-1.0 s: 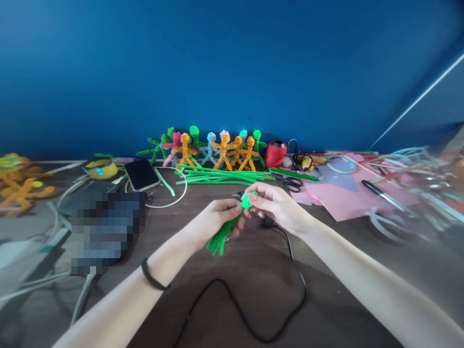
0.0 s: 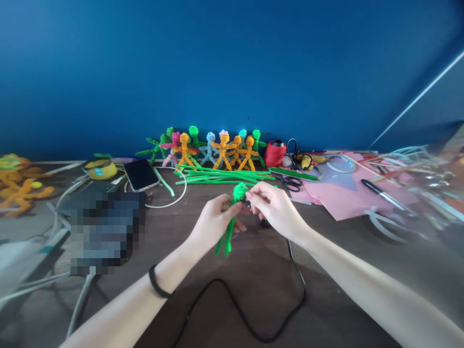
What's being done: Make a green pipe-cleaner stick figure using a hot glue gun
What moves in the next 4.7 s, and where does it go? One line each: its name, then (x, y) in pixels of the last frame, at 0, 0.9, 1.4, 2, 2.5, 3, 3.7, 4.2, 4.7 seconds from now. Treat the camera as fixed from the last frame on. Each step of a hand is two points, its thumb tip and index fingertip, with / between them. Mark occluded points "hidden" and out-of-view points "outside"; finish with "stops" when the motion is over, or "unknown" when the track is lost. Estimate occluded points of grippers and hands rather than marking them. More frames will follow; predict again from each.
green pipe-cleaner figure with coiled head: (233, 217) (218, 200) (231, 207) (234, 210) (232, 211) (232, 212) (226, 205) (202, 190) (211, 195)
left hand: (246, 203)/(244, 205) (232, 187)/(235, 186) (240, 197)/(238, 199) (244, 200)/(239, 203) (242, 202)/(244, 207) (241, 202)/(243, 210) (233, 195)/(233, 198) (211, 180)/(207, 182) (216, 185)/(214, 185)
right hand: (246, 194)/(252, 203) (246, 196)/(255, 197) (244, 195)/(246, 200) (248, 195)/(252, 203) (255, 185)/(258, 199) (255, 188)/(258, 198) (278, 165)/(280, 170) (311, 168)/(311, 169) (311, 167)/(306, 167)

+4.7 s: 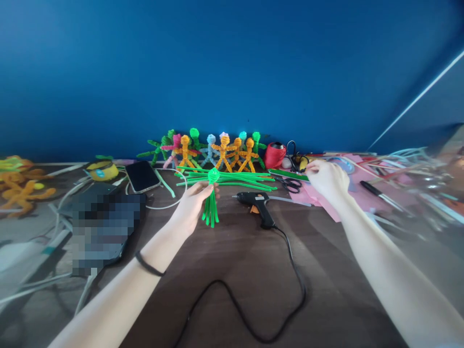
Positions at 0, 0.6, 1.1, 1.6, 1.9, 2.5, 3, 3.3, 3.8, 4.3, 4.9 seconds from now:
black hot glue gun: (260, 205) (260, 201) (262, 198) (261, 196) (269, 197) (269, 197) (269, 197) (269, 197) (269, 197) hidden hidden
single green pipe cleaner: hidden hidden hidden hidden hidden hidden hidden (243, 169) (268, 196) (252, 195) (253, 198)
left hand: (217, 186)/(215, 186) (214, 183)/(214, 187) (215, 184)/(217, 190) (213, 191)/(217, 194) (214, 192)/(219, 194) (213, 188)/(212, 194) (213, 187)/(211, 195) (210, 188)/(211, 195) (206, 190)/(208, 192) (215, 192)/(221, 190) (220, 187)/(217, 195)
right hand: (311, 169)/(305, 169) (254, 202)/(266, 194) (260, 198)/(268, 192) (263, 196)/(268, 191) (270, 196)/(277, 193) (216, 185)/(214, 187) (211, 178)/(206, 177) (222, 165)/(221, 170) (244, 188)/(241, 193) (238, 194)/(237, 200) (241, 196)/(243, 204)

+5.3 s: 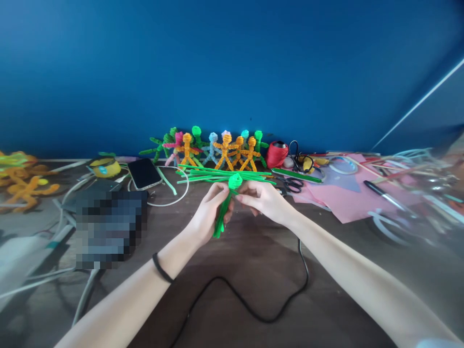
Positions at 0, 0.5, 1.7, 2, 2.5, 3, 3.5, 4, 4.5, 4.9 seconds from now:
green pipe-cleaner figure with coiled head: (226, 204) (225, 206) (230, 237) (233, 231) (233, 220) (228, 208) (223, 207) (230, 206) (225, 205) (224, 205)
single green pipe cleaner: (254, 198) (254, 200) (277, 207) (284, 200) (276, 203) (267, 203) (265, 205) (266, 207) (266, 210) (266, 202)
left hand: (230, 188)/(226, 194) (231, 191)/(226, 196) (248, 231)/(248, 233) (246, 221)/(248, 223) (243, 204)/(245, 213) (230, 195)/(230, 198) (224, 191)/(225, 192) (230, 191)/(234, 190) stops
right hand: (233, 197)/(238, 200) (235, 196)/(237, 197) (242, 217)/(243, 225) (239, 211)/(239, 222) (239, 198)/(240, 206) (235, 200)/(236, 206) (237, 197)/(239, 205) (236, 199)/(236, 203) (236, 201)/(232, 204) (236, 196)/(240, 205)

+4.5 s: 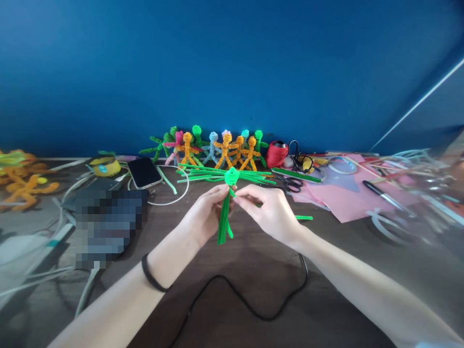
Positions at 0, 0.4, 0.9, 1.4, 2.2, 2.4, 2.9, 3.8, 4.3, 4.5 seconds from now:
green pipe-cleaner figure with coiled head: (226, 204) (225, 203) (231, 205) (234, 191) (228, 202) (231, 205) (236, 205) (252, 217) (261, 199) (255, 195)
single green pipe cleaner: (267, 209) (267, 201) (268, 201) (268, 201) (273, 218) (273, 218) (273, 219) (270, 226) (260, 205) (256, 211)
left hand: (230, 189)/(233, 189) (231, 189)/(235, 187) (243, 195)/(236, 195) (235, 198)/(236, 206) (236, 188)/(236, 203) (239, 192)/(238, 206) (244, 196)/(245, 206) (243, 198)/(240, 197) (245, 196)/(238, 195) (241, 195)/(238, 190)
right hand: (237, 200)/(233, 203) (238, 195)/(241, 204) (239, 193)/(243, 197) (239, 194)/(242, 197) (242, 193)/(245, 197) (243, 196)/(244, 193) (244, 195)/(244, 195) (245, 207)/(242, 209) (242, 196)/(249, 207) (242, 196)/(242, 211)

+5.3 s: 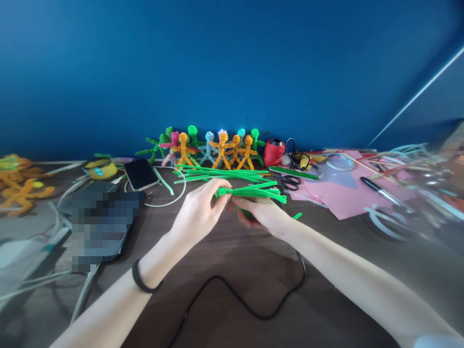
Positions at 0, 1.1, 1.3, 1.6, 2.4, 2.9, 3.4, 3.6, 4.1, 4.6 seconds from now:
green pipe-cleaner figure with coiled head: (245, 192) (255, 205) (250, 196) (243, 193) (250, 214) (248, 197) (236, 202) (246, 213) (249, 198) (242, 211)
single green pipe cleaner: (249, 215) (259, 209) (269, 207) (278, 204) (249, 206) (261, 206) (278, 203) (271, 199) (249, 203) (240, 207)
left hand: (227, 195)/(229, 193) (239, 202)/(236, 206) (234, 195)/(231, 198) (225, 193)/(225, 196) (230, 209)/(236, 209) (231, 193)/(230, 196) (224, 200)/(230, 202) (228, 207)/(234, 206) (234, 194)/(232, 198) (226, 206)/(232, 208)
right hand: (232, 196)/(227, 213) (239, 203)/(242, 215) (237, 200)/(236, 213) (233, 207)/(229, 211) (243, 201)/(238, 206) (235, 204)/(230, 213) (241, 207)/(242, 213) (247, 199)/(244, 206) (238, 207)/(238, 219) (246, 208)/(250, 220)

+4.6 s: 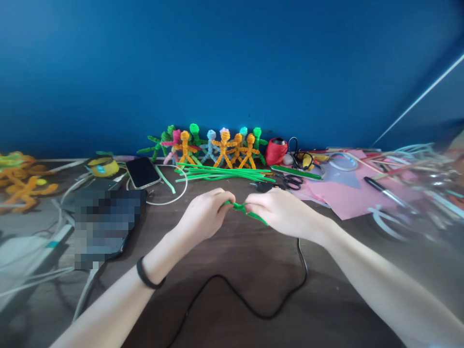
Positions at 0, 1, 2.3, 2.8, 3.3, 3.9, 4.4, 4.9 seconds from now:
green pipe-cleaner figure with coiled head: (244, 210) (243, 192) (243, 194) (240, 209) (255, 206) (239, 199) (248, 209) (262, 216)
left hand: (229, 205)/(235, 207) (225, 192)/(228, 194) (225, 192)/(228, 195) (226, 201)/(228, 203) (237, 201)/(238, 203) (227, 197)/(231, 199) (230, 205)/(236, 205) (241, 209)/(242, 211)
right hand: (248, 207)/(253, 219) (236, 216)/(239, 214) (234, 216)/(240, 221) (244, 206)/(246, 215) (239, 200)/(244, 211) (232, 215)/(234, 224) (250, 201)/(255, 213) (244, 204)/(255, 215)

